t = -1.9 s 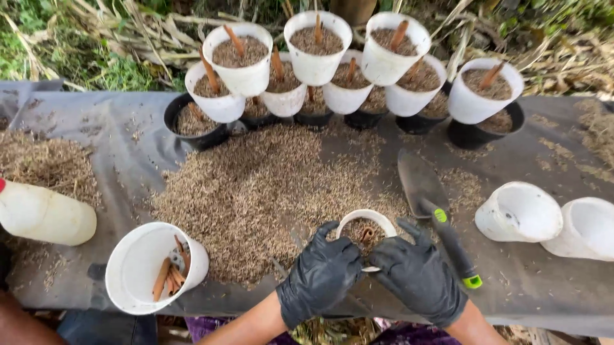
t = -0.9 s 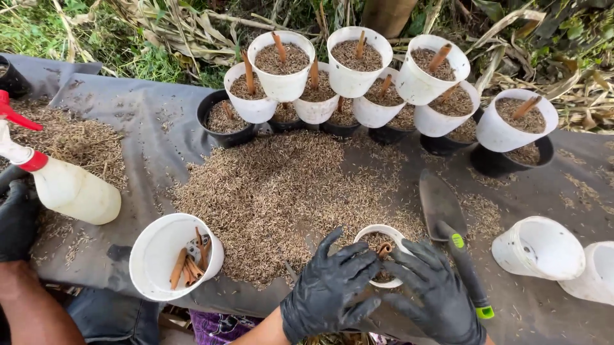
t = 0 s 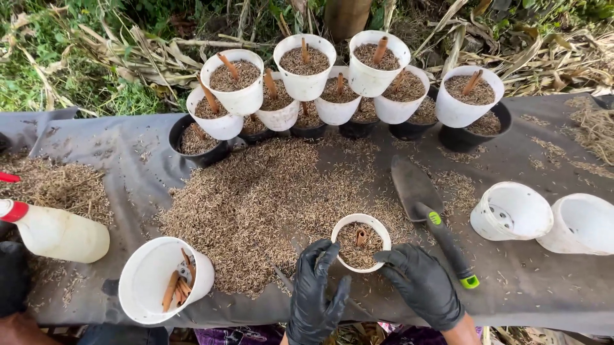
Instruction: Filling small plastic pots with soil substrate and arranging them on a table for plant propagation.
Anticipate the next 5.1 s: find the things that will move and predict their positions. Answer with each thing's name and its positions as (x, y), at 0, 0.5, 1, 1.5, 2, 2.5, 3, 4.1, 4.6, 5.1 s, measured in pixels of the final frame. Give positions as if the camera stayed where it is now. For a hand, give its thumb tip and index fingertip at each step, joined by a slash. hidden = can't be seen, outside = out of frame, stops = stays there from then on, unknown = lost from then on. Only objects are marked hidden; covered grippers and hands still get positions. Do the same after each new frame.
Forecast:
left hand: (346, 272)/(335, 242) (341, 275)/(313, 238) (253, 302)/(257, 283) (246, 303)/(255, 288) (262, 293)/(267, 284) (273, 290)/(277, 279) (277, 289)/(280, 282) (278, 288)/(275, 278) (279, 288)/(272, 276) (282, 287)/(273, 282)
right hand: (384, 269)/(377, 256) (378, 257)/(373, 245) (258, 250)/(252, 213) (257, 224)/(257, 221) (280, 218)/(284, 229) (325, 203)/(325, 204) (347, 214)/(344, 209) (369, 216)/(366, 209) (360, 225)/(355, 220) (352, 225)/(339, 219)

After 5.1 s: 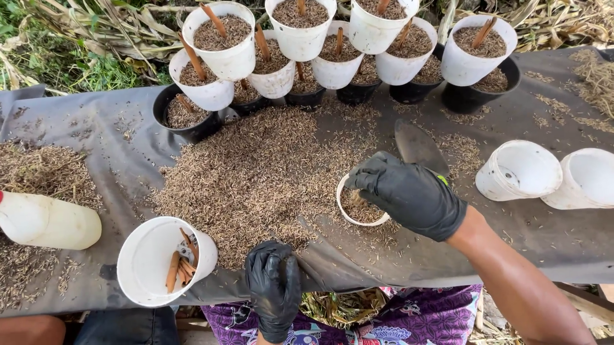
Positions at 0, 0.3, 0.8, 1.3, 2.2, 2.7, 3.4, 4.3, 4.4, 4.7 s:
left hand: (290, 258)/(281, 253) (287, 257)/(278, 252) (281, 258)/(283, 248) (281, 260)/(284, 251) (284, 260)/(276, 258) (288, 258)/(290, 251) (288, 257)/(290, 250) (379, 230)/(366, 186) (384, 223)/(367, 184) (377, 228)/(372, 190)
right hand: (361, 191)/(347, 185) (372, 182)/(352, 175) (304, 235)/(287, 228) (288, 200)/(282, 202) (346, 191)/(344, 188) (383, 205)/(369, 202) (372, 178)/(364, 172) (396, 171)/(369, 176) (387, 170)/(368, 173) (400, 178)/(376, 193)

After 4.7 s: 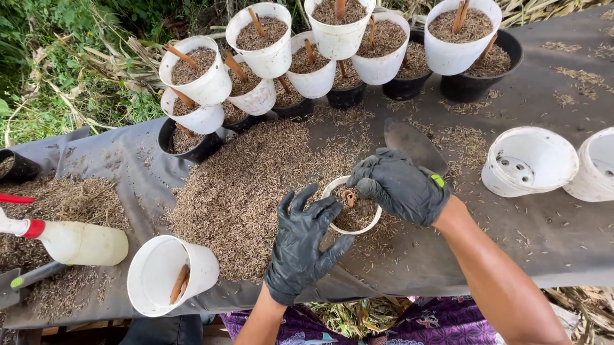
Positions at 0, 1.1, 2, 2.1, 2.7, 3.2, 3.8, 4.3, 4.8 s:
left hand: (354, 236)/(344, 198) (354, 237)/(335, 190) (314, 218)/(308, 192) (301, 215)/(315, 202) (335, 208)/(331, 203) (281, 207)/(285, 200) (272, 208)/(278, 207) (291, 226)/(296, 219) (226, 136)/(167, 102)
right hand: (362, 185)/(352, 200) (368, 179)/(357, 196) (363, 182)/(354, 198) (360, 183)/(355, 196) (352, 188)/(351, 197) (351, 185)/(348, 190) (356, 172)/(351, 181) (356, 174)/(352, 179) (360, 177)/(352, 177)

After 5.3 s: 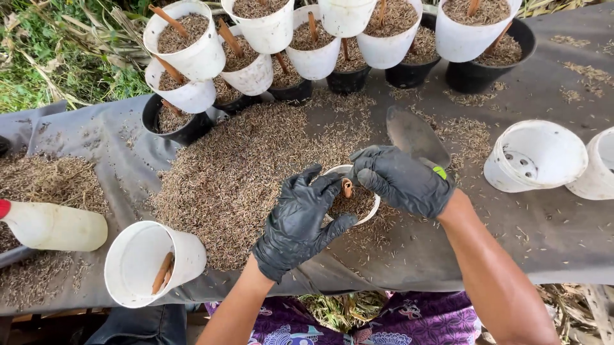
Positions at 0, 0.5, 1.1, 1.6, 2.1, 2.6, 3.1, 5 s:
left hand: (359, 214)/(350, 176) (357, 229)/(352, 196) (376, 237)/(373, 207) (374, 240)/(370, 207) (342, 232)/(343, 205) (354, 236)/(343, 191) (356, 239)/(348, 198) (324, 232)/(318, 198)
right hand: (356, 173)/(350, 179) (353, 185)/(357, 194) (359, 186)/(363, 203) (360, 188)/(367, 206) (362, 188)/(356, 197) (349, 183)/(357, 188) (348, 184)/(355, 190) (351, 184)/(363, 197)

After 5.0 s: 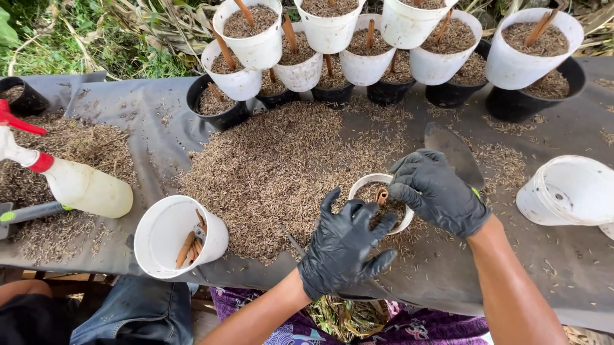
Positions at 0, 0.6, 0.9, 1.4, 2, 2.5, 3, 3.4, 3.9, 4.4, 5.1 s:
left hand: (356, 234)/(355, 200) (401, 245)/(399, 210) (323, 212)/(312, 187) (308, 204)/(303, 193) (293, 194)/(301, 186) (291, 195)/(297, 189) (298, 190)/(307, 184) (356, 181)/(363, 178) (395, 175)/(404, 168) (412, 198)/(411, 198) (404, 209)/(408, 184)
right hand: (391, 190)/(397, 206) (392, 187)/(386, 196) (393, 172)/(397, 179) (393, 170)/(397, 177) (391, 171)/(394, 175) (389, 173)/(390, 168) (387, 173)/(390, 169) (390, 172)/(393, 168) (406, 156)/(407, 157) (417, 148)/(415, 144) (411, 150)/(410, 148)

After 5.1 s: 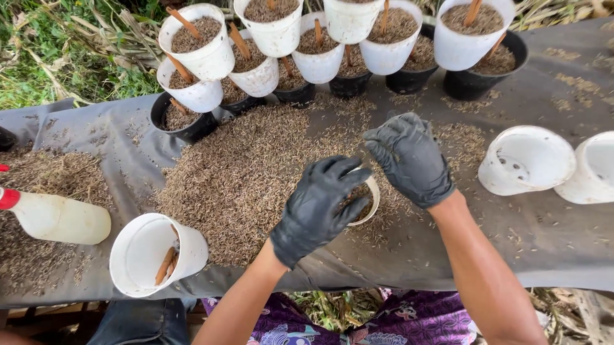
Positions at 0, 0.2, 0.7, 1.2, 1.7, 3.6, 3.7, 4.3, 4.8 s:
left hand: (364, 196)/(366, 172) (360, 214)/(347, 164) (349, 232)/(340, 189) (309, 203)/(302, 193) (316, 204)/(318, 191) unknown
right hand: (367, 139)/(368, 137) (367, 142)/(366, 139) (363, 228)/(367, 203) (350, 227)/(356, 195) (352, 224)/(353, 184) outside (379, 319)/(377, 321) (371, 344)/(368, 327) (360, 307)/(362, 295)

